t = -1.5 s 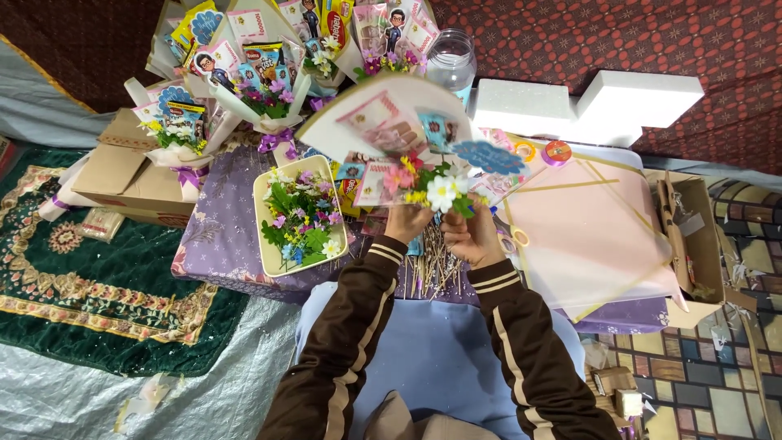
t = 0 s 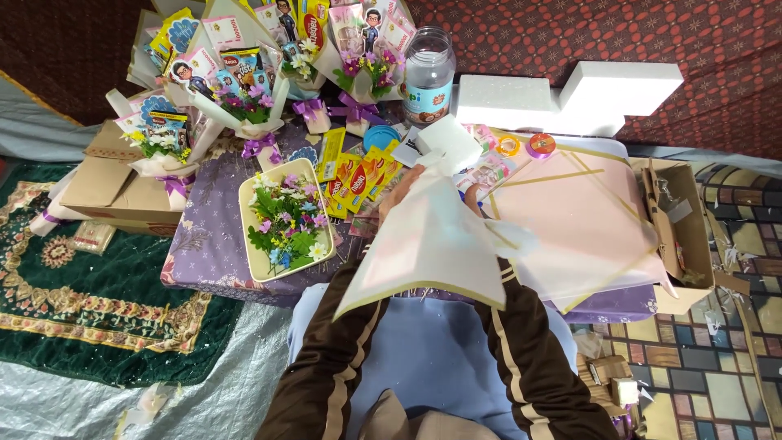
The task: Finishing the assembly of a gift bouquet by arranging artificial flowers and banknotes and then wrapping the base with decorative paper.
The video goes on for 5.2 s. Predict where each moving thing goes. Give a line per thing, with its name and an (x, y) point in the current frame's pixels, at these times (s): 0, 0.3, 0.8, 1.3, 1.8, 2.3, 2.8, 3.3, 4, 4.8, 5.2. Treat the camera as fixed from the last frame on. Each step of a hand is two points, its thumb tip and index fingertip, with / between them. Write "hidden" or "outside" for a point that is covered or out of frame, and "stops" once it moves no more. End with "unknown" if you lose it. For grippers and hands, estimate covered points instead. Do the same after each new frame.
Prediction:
gift bouquet with flowers and blue topper: (430, 238) (383, 174) (401, 126) (422, 111) (419, 108) (426, 107) (434, 104) (444, 109) (428, 116) (433, 108) (439, 106)
pink banknote on a stick: hidden (355, 205) (368, 159) (384, 126) (382, 125) (388, 116) (385, 126) (386, 129) (377, 131) (389, 132) (396, 129)
left hand: (431, 195)/(415, 187) (434, 200)/(418, 193) (435, 196)/(425, 186) (413, 186)/(416, 196) (418, 187)/(418, 187) (414, 185)/(409, 179) (419, 189)/(408, 179) (408, 178)/(401, 163) (412, 177)/(406, 168) (410, 178)/(403, 177) (405, 176)/(405, 175)
right hand: (485, 204)/(474, 183) (474, 188)/(443, 212) (430, 197)/(444, 180) (444, 179)/(462, 168) (439, 180)/(467, 166) (438, 179)/(465, 168) (434, 188)/(462, 167) (434, 182)/(470, 163) (435, 178)/(472, 164) (440, 189)/(465, 165) (446, 186)/(470, 165)

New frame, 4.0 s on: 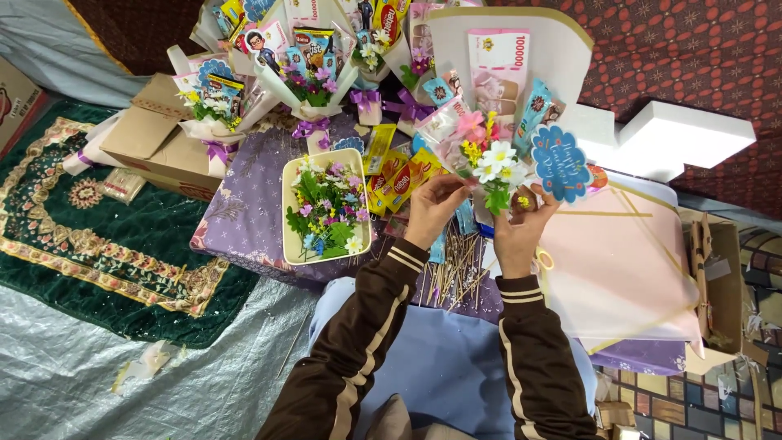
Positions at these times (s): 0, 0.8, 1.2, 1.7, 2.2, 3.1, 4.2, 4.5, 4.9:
gift bouquet with flowers and blue topper: (503, 132) (506, 124) (513, 124) (488, 134) (482, 137) (475, 136) (480, 135) (484, 134) (480, 140)
pink banknote on a stick: (447, 137) (454, 140) (462, 137) (438, 149) (434, 150) (424, 156) (427, 148) (434, 150) (433, 157)
left hand: (474, 191)/(468, 180) (471, 191)/(461, 188) (467, 189)/(467, 187) (460, 183)/(446, 174) (438, 168)/(429, 158) (444, 173)/(440, 175) (426, 174)/(429, 177) (424, 174)/(430, 164) (436, 184)/(430, 190)
right hand: (496, 196)/(538, 189) (492, 205)/(522, 187) (497, 204)/(526, 187) (486, 207)/(511, 187) (480, 210)/(506, 186) (472, 217)/(487, 191) (481, 214)/(492, 204) (486, 214)/(494, 203) (489, 220)/(497, 205)

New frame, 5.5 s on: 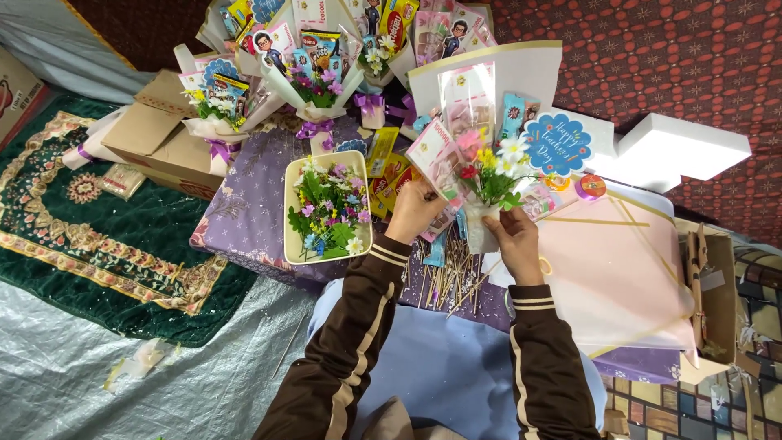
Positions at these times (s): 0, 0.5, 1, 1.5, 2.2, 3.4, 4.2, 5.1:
gift bouquet with flowers and blue topper: (491, 141) (496, 143) (501, 140) (508, 142) (501, 152) (477, 152) (475, 165) (476, 170)
pink banknote on a stick: (436, 159) (450, 148) (458, 143) (459, 149) (442, 158) (435, 163) (437, 191) (442, 201)
left hand: (458, 195)/(449, 210) (449, 186)/(451, 187) (457, 188)/(456, 187) (456, 196)/(453, 193) (449, 184)/(446, 203) (446, 168)/(441, 171) (436, 181)/(429, 162) (442, 200)/(439, 160)
right hand: (491, 225)/(499, 211) (488, 218)/(491, 203) (493, 218)/(495, 212) (491, 220)/(493, 214) (480, 222)/(492, 204) (481, 235)/(483, 218) (489, 245)/(491, 230) (487, 248)/(493, 244)

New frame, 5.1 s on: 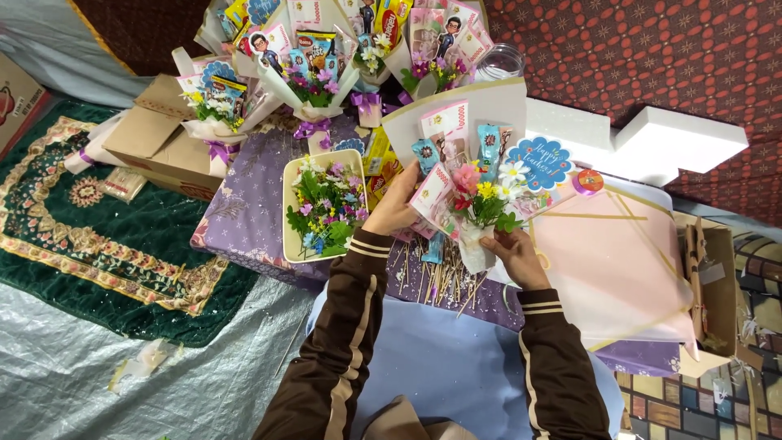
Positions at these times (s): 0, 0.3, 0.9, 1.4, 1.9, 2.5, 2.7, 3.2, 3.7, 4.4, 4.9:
gift bouquet with flowers and blue topper: (470, 169) (466, 168) (467, 169) (505, 217) (513, 226) (509, 220) (509, 216) (505, 213) (503, 214) (502, 185) (490, 168)
left hand: (437, 199)/(433, 159) (439, 200)/(430, 148) (433, 198)/(426, 175) (460, 226)/(467, 207) (473, 232)/(485, 202) (465, 238)/(486, 215) (461, 236)/(484, 215) (462, 235)/(474, 217) (471, 226)/(480, 195) (445, 200)/(444, 180) (441, 191)/(435, 183)
right hand: (483, 246)/(489, 241) (486, 246)/(488, 231) (484, 244)/(487, 236) (487, 232)/(499, 208) (493, 231)/(502, 208) (496, 243)/(503, 216) (496, 247)/(502, 219) (500, 237)/(503, 214) (487, 237)/(493, 222) (490, 240)/(496, 224) (488, 235)/(499, 232)

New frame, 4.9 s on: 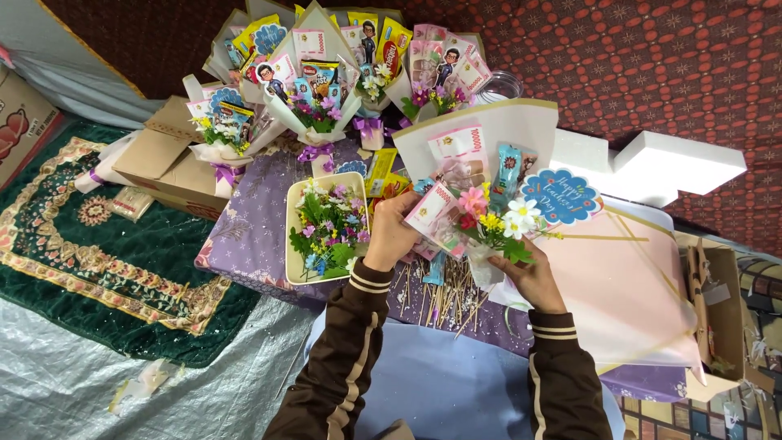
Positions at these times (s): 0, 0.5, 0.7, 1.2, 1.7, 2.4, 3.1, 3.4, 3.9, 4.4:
gift bouquet with flowers and blue topper: (486, 193) (483, 191) (478, 187) (485, 186) (479, 202) (494, 206) (493, 208) (501, 200) (508, 173) (501, 164)
pink banknote on a stick: (437, 218) (435, 212) (433, 209) (437, 200) (425, 228) hidden hidden hidden (458, 172) (457, 167)
left hand: (438, 216)/(433, 208) (425, 200)/(423, 187) (425, 201)/(425, 190) (431, 198)/(415, 185) (455, 167)/(456, 145) (498, 193)/(504, 174) (509, 202)/(491, 181) (520, 180)/(505, 162) (500, 249)/(478, 222) (486, 236)/(470, 217)
right hand: (486, 258)/(496, 255) (485, 259)/(489, 248) (487, 262)/(489, 248) (494, 258)/(496, 245) (481, 262)/(488, 253) (487, 258)/(500, 263) (486, 259)/(492, 246) (493, 260)/(500, 248) (484, 248)/(496, 240) (492, 230)/(492, 227)

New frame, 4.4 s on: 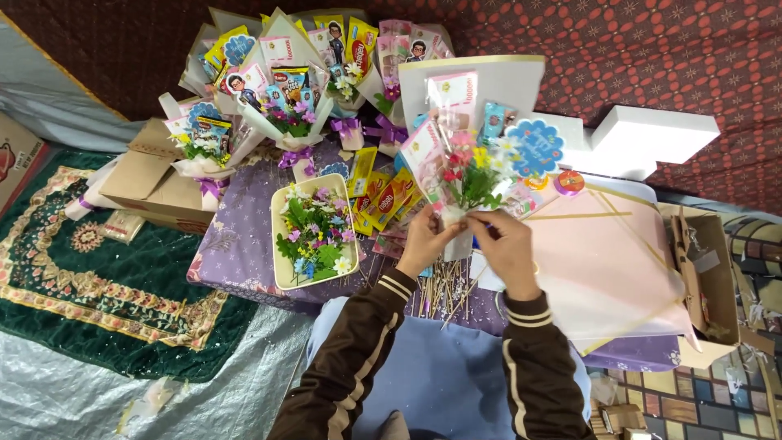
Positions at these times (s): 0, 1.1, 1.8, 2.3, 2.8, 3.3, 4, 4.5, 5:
gift bouquet with flowers and blue topper: (470, 153) (495, 167) (454, 148) (472, 152) (478, 145) (488, 147) (449, 147) (456, 152) (476, 159)
pink banknote on a stick: (426, 159) (450, 173) (570, 153) (517, 200) hidden hidden (506, 206) (560, 177) (480, 175)
left hand: (464, 224)/(448, 208) (463, 236)/(456, 222) (461, 221)/(448, 196) (465, 225)/(454, 199) (448, 219)/(449, 200) (447, 221)/(445, 199) (446, 218)/(434, 193) (450, 221)/(439, 196) (461, 227)/(452, 207)
right hand: (467, 218)/(467, 215) (456, 210)/(454, 206) (544, 207)/(536, 208) (462, 230)/(474, 213) (473, 221)/(476, 210) (474, 224)/(479, 226) (514, 244)/(523, 247) (540, 228)/(536, 228) (459, 213)/(463, 215)

